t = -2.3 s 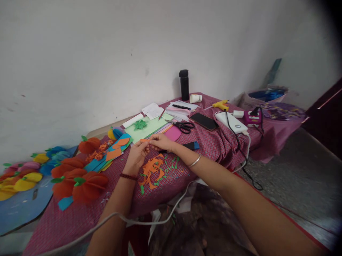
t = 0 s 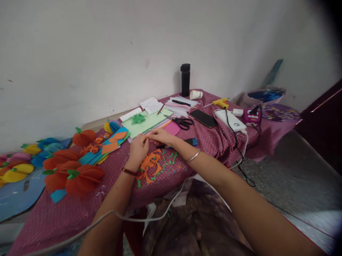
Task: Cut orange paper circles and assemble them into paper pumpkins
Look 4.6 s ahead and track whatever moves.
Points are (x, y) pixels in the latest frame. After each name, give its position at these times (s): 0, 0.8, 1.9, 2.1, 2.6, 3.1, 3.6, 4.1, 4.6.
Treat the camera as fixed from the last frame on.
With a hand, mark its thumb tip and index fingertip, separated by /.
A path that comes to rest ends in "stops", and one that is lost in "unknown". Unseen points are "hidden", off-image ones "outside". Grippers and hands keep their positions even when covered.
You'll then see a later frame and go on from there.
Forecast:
left hand: (148, 139)/(150, 142) (151, 139)/(152, 143) (151, 138)/(149, 139) (146, 137)/(147, 136) (143, 136)/(145, 133) (149, 136)/(146, 137) (145, 139)/(145, 141) (145, 137)/(143, 137) (146, 137)/(144, 136)
right hand: (146, 138)/(151, 139) (149, 138)/(151, 138) (150, 133)/(151, 135) (148, 129)/(151, 136) (146, 135)/(149, 138) (149, 136)/(151, 138) (149, 133)/(150, 136) (146, 138)/(149, 140) (148, 136)/(151, 138)

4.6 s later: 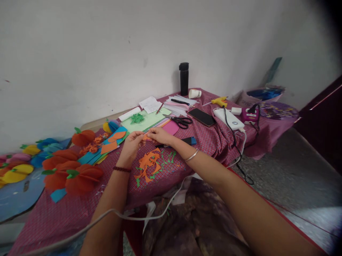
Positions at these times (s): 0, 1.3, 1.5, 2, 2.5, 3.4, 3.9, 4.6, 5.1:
black-handled scissors: (180, 121) (180, 121) (180, 121) (173, 120) (173, 123) (187, 184) (183, 180) stops
small folded orange paper piece: (145, 136) (147, 139) (145, 137) (137, 134) (138, 137) (150, 166) (157, 165) (152, 165) (153, 168)
left hand: (145, 136)/(143, 135) (149, 138)/(147, 142) (145, 137)/(144, 141) (137, 134)/(136, 137) (138, 135)/(138, 139) (149, 167)/(153, 177) (156, 165)/(157, 175) (162, 166)/(160, 172) (161, 169)/(158, 176)
right hand: (147, 135)/(149, 137) (147, 137)/(149, 139) (156, 128)/(155, 129) (181, 125)/(180, 120) (178, 128)/(174, 118) (196, 206)/(172, 174) (186, 205)/(172, 170) (184, 194)/(173, 172) (185, 191)/(175, 173)

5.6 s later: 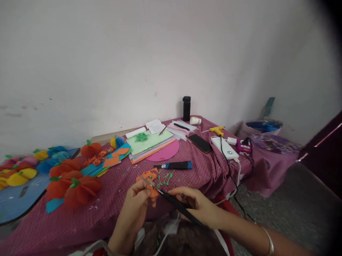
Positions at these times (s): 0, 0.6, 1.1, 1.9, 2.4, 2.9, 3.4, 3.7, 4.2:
black-handled scissors: (174, 201) (182, 190) (175, 195) (173, 193) stops
small folded orange paper piece: (150, 188) (147, 181) (139, 178) (143, 177) (150, 181) (152, 185) stops
left hand: (154, 191)/(153, 192) (150, 180)/(148, 185) (144, 178)/(137, 181) (147, 177)/(140, 171) (154, 182)/(149, 180) (155, 182)/(150, 179) (155, 182)/(153, 182) (154, 183)/(153, 183) (153, 181)/(152, 179)
right hand: (176, 213)/(168, 197) (182, 209)/(173, 181) (176, 211)/(168, 189) (176, 210)/(169, 187) (180, 207)/(169, 187) stops

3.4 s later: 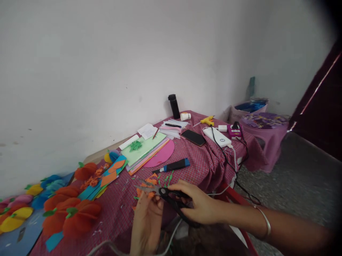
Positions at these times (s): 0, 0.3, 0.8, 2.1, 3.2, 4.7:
black-handled scissors: (170, 197) (171, 198) (171, 197) (168, 147) stops
small folded orange paper piece: (150, 194) (151, 194) (149, 195) (117, 139) hidden hidden
bunch of orange paper circles: (119, 164) (119, 164) (119, 164) (119, 164) (128, 153) (143, 155)
left hand: (152, 191)/(150, 191) (152, 192)/(151, 192) (150, 190)/(149, 188) (105, 145)/(100, 142) (125, 156)/(125, 155) (139, 157)/(137, 157)
right hand: (183, 210)/(168, 190) (182, 211)/(168, 192) (183, 209)/(169, 191) (172, 146)/(171, 144) (139, 153)/(138, 149) (145, 156)/(147, 155)

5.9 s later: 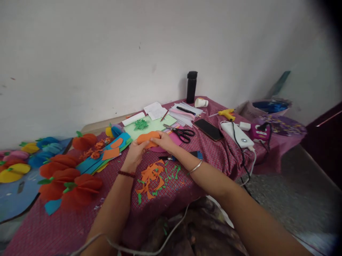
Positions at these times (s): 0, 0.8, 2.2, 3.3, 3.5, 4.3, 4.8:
bunch of orange paper circles: (149, 139) (150, 139) (148, 147) (147, 139) (146, 144) (139, 144) (141, 151)
left hand: (151, 141)/(150, 137) (152, 139)/(151, 137) (145, 144)/(147, 148) (145, 138)/(148, 139) (147, 148)/(146, 151) (144, 138)/(144, 142) (135, 140)/(136, 143)
right hand: (150, 139)/(151, 137) (153, 139)/(153, 138) (148, 147)/(148, 148) (147, 142)/(149, 144) (152, 146)/(154, 146) (144, 147)/(145, 147) (144, 151)/(141, 151)

